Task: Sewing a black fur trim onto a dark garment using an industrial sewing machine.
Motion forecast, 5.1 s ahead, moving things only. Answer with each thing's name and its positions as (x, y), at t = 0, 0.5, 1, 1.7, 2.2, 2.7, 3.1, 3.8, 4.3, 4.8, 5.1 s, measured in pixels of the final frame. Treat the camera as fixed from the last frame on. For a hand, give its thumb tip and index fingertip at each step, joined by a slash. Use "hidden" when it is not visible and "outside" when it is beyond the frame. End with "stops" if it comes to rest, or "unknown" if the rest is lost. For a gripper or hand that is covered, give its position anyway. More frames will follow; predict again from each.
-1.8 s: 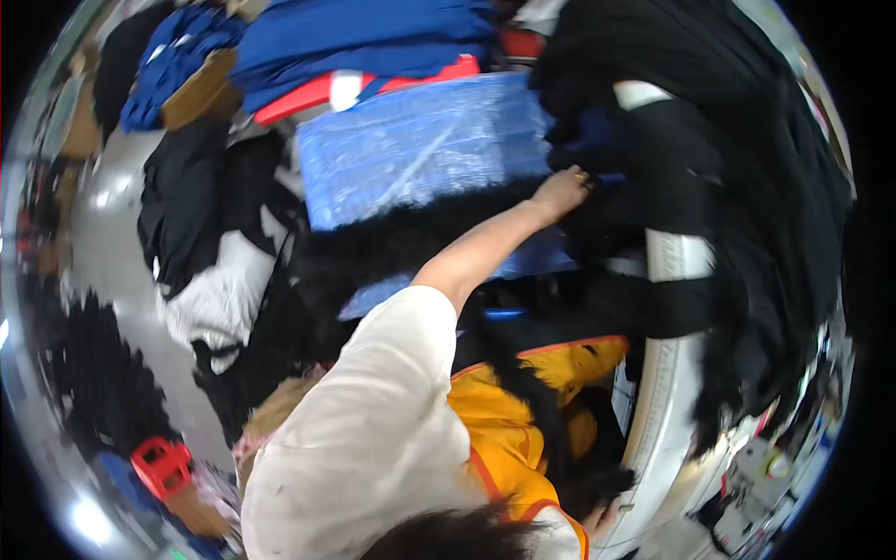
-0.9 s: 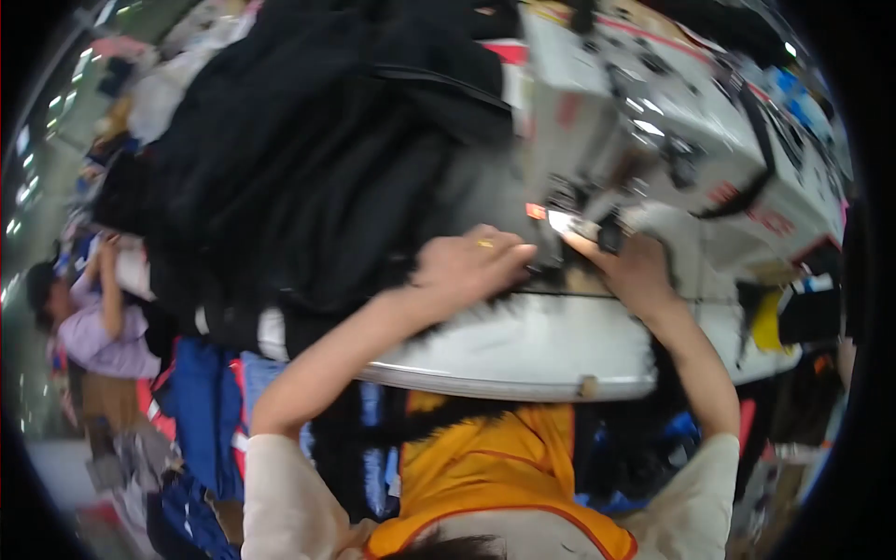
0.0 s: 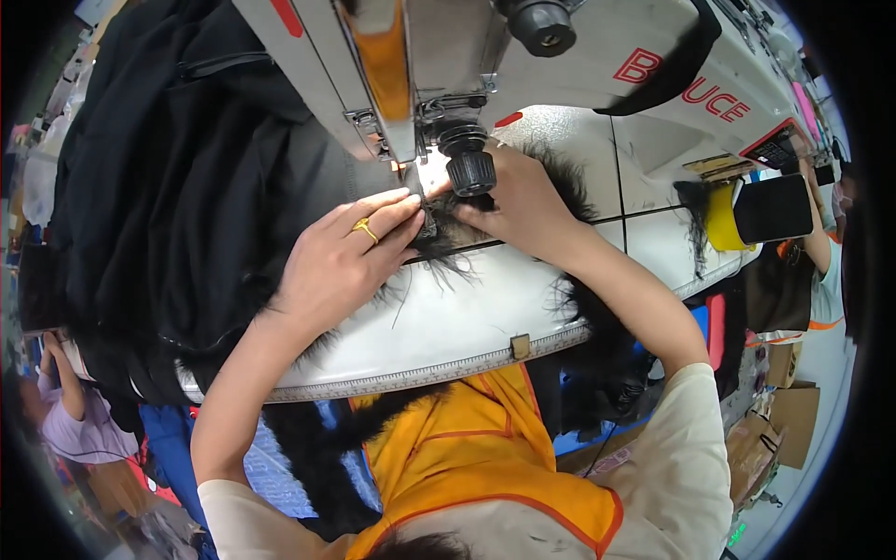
black fur trim strip: (595, 319) (597, 312) (596, 307) (595, 311) (592, 307) (593, 307) (591, 299) (585, 333) (462, 323) (408, 357) (388, 354)
black zippered garment: (210, 189) (208, 193) (207, 187) (207, 183) (216, 183) (211, 171) (207, 165) (204, 175) (205, 170) (203, 178) (198, 186)
left hand: (399, 251)/(419, 215) (401, 252)/(416, 214) (373, 241)/(398, 210) (376, 248)/(400, 215) (374, 240)/(392, 211) (368, 210)/(384, 178) (355, 204)/(379, 176) (368, 219)/(386, 191) (368, 219)/(389, 199) (345, 237)/(367, 213) (346, 251)/(366, 224)
right hand: (456, 213)/(441, 187) (459, 210)/(448, 190) (445, 205)/(430, 192) (460, 205)/(436, 195) (447, 216)/(420, 211) (465, 201)/(471, 199) (464, 174)/(477, 175) (444, 206)/(433, 186) (437, 229)/(416, 203) (424, 220)/(410, 210) (432, 221)/(441, 209)

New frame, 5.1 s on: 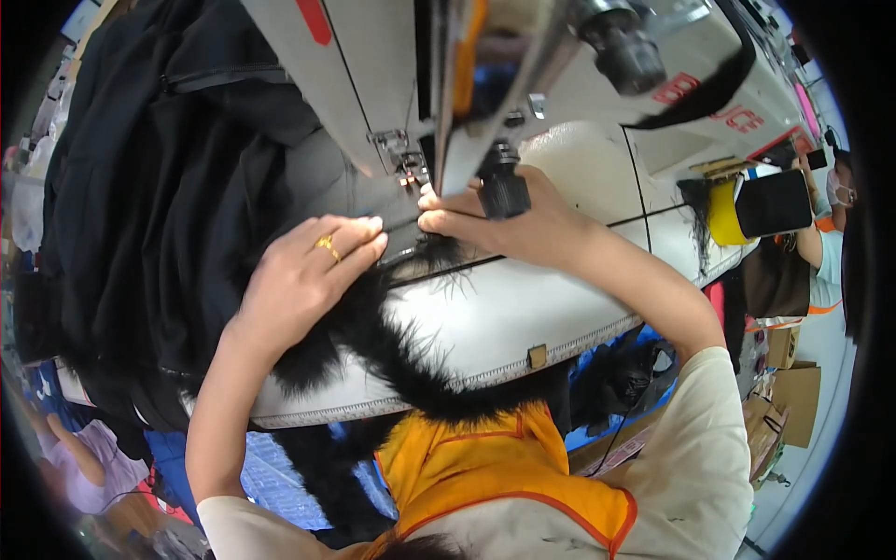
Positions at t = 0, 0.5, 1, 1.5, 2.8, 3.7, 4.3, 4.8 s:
black fur trim strip: (406, 372) (404, 378) (420, 362) (422, 366) (409, 352) (395, 390) (394, 354) (401, 354)
black zippered garment: (189, 203) (192, 199) (191, 193) (183, 198) (185, 191) (188, 226) (196, 188) (200, 187)
left hand: (354, 269)/(375, 240) (360, 270)/(383, 238) (369, 212)/(398, 187) (367, 211)/(400, 185) (365, 211)/(395, 185) (368, 265)/(373, 247) (365, 213)/(389, 191) (379, 229)/(395, 202)
right hand: (442, 232)/(451, 220) (459, 233)/(450, 223) (484, 181)/(476, 173) (473, 177)/(476, 176) (491, 185)/(491, 176) (459, 233)/(420, 209) (496, 174)/(484, 169) (508, 175)/(489, 166)

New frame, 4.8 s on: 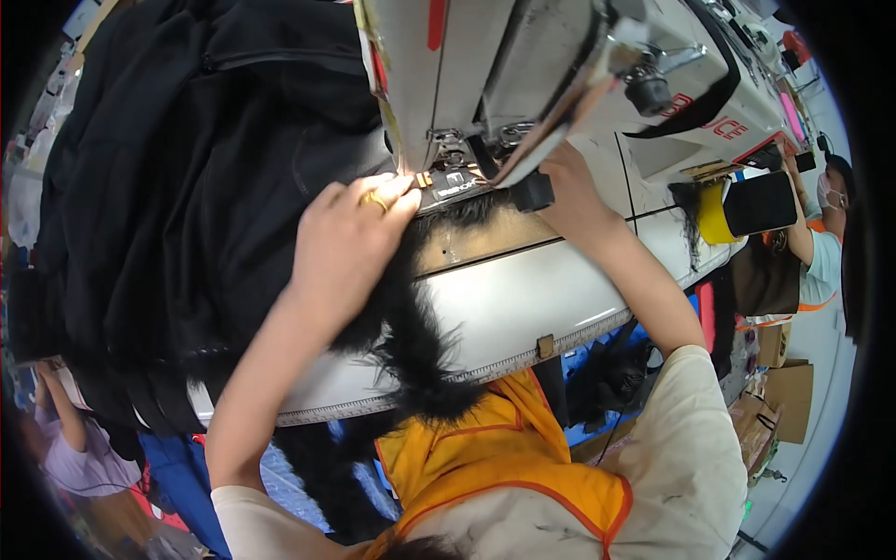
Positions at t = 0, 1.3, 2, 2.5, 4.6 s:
black fur trim strip: (416, 350) (411, 351) (436, 327) (427, 338) (404, 349)
black zippered garment: (217, 182) (214, 178) (221, 183) (188, 151) (237, 185)
left hand: (396, 229)/(412, 203) (374, 225)/(396, 199) (356, 316)/(344, 234) (268, 182)/(298, 135) (355, 293)/(390, 257)
right hand: (515, 181)/(498, 172) (517, 180)/(491, 165) (522, 180)/(493, 159) (534, 208)/(482, 187) (476, 238)/(440, 201)

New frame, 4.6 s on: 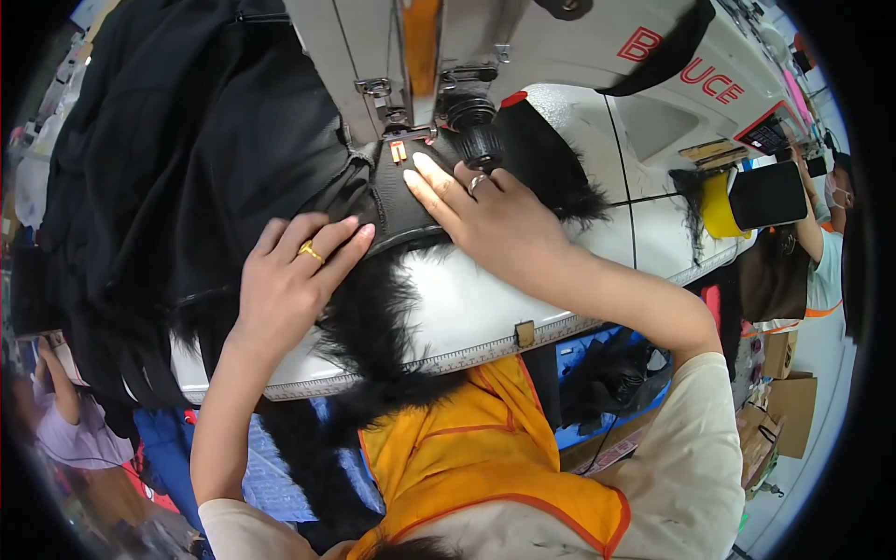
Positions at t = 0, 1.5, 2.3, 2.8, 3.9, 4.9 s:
black zippered garment: (217, 161) (199, 126) (198, 134) (217, 151) (197, 148) (200, 154)
left hand: (328, 270)/(362, 233) (362, 192)/(377, 171) (326, 212)/(355, 158) (329, 238)/(351, 192) (352, 201)/(384, 172) (360, 184)/(388, 162)
right hand: (457, 218)/(418, 179) (482, 160)/(482, 160) (490, 167)/(484, 160) (475, 182)/(423, 160) (497, 160)/(476, 152) (505, 152)/(472, 139)

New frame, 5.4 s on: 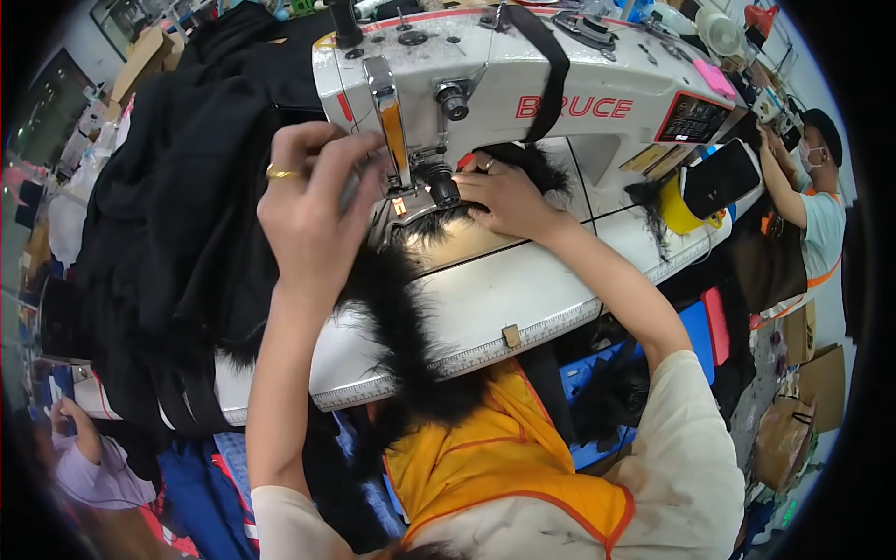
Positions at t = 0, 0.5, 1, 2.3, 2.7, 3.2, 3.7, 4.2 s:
black fur trim strip: (402, 336) (411, 381) stops
black zippered garment: (217, 210) (254, 227) stops
red and yellow scissors: hidden hidden hidden (732, 213) (741, 209) (707, 202) (660, 385) (620, 372)
left hand: (371, 166)/(361, 142) (281, 149)/(279, 143) (369, 287)/(362, 285) (430, 300)/(457, 281) (426, 272)/(432, 268) (423, 267)/(424, 264) (430, 277)/(426, 272) (413, 259)/(407, 253)
right hand: (474, 208)/(437, 190) (492, 304)/(441, 291) (375, 189)/(350, 216) (479, 309)/(476, 311) (700, 208)/(703, 204) (680, 193)/(687, 170) (644, 383)/(613, 349) (621, 363)/(589, 344)

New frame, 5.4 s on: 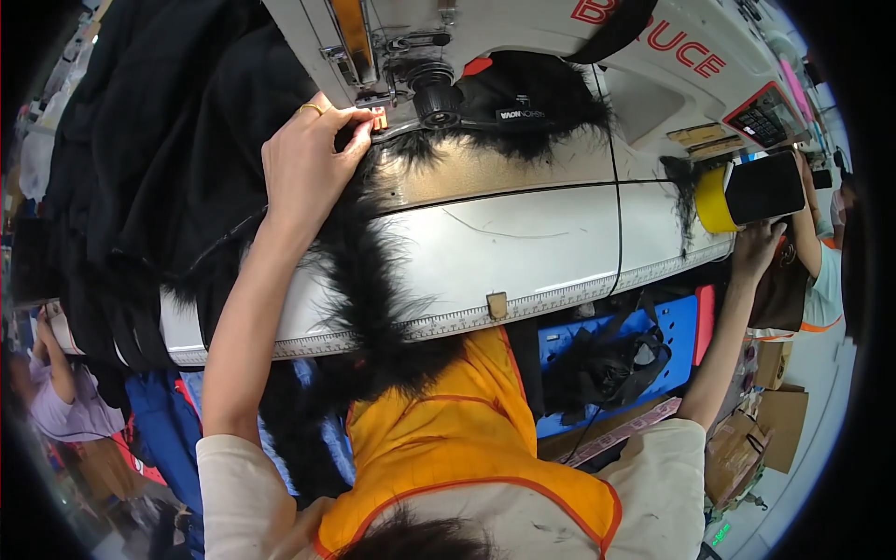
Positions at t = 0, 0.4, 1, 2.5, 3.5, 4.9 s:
black fur trim strip: (364, 287) (364, 287) (369, 283) (374, 297) (371, 302) (383, 282)
black zippered garment: (182, 147) (182, 147) (189, 148) (179, 130) (147, 114) (190, 109)
left hand: (366, 127)/(363, 114) (370, 126)/(363, 116) (373, 125)/(365, 116) (345, 182)/(360, 161) (366, 181)/(380, 162) (347, 160)/(373, 136)
right hand: (777, 224)/(761, 198) (777, 297)/(776, 259) (417, 117)/(426, 110) (421, 139)/(430, 119) (463, 156)/(412, 126) (501, 129)/(458, 103)

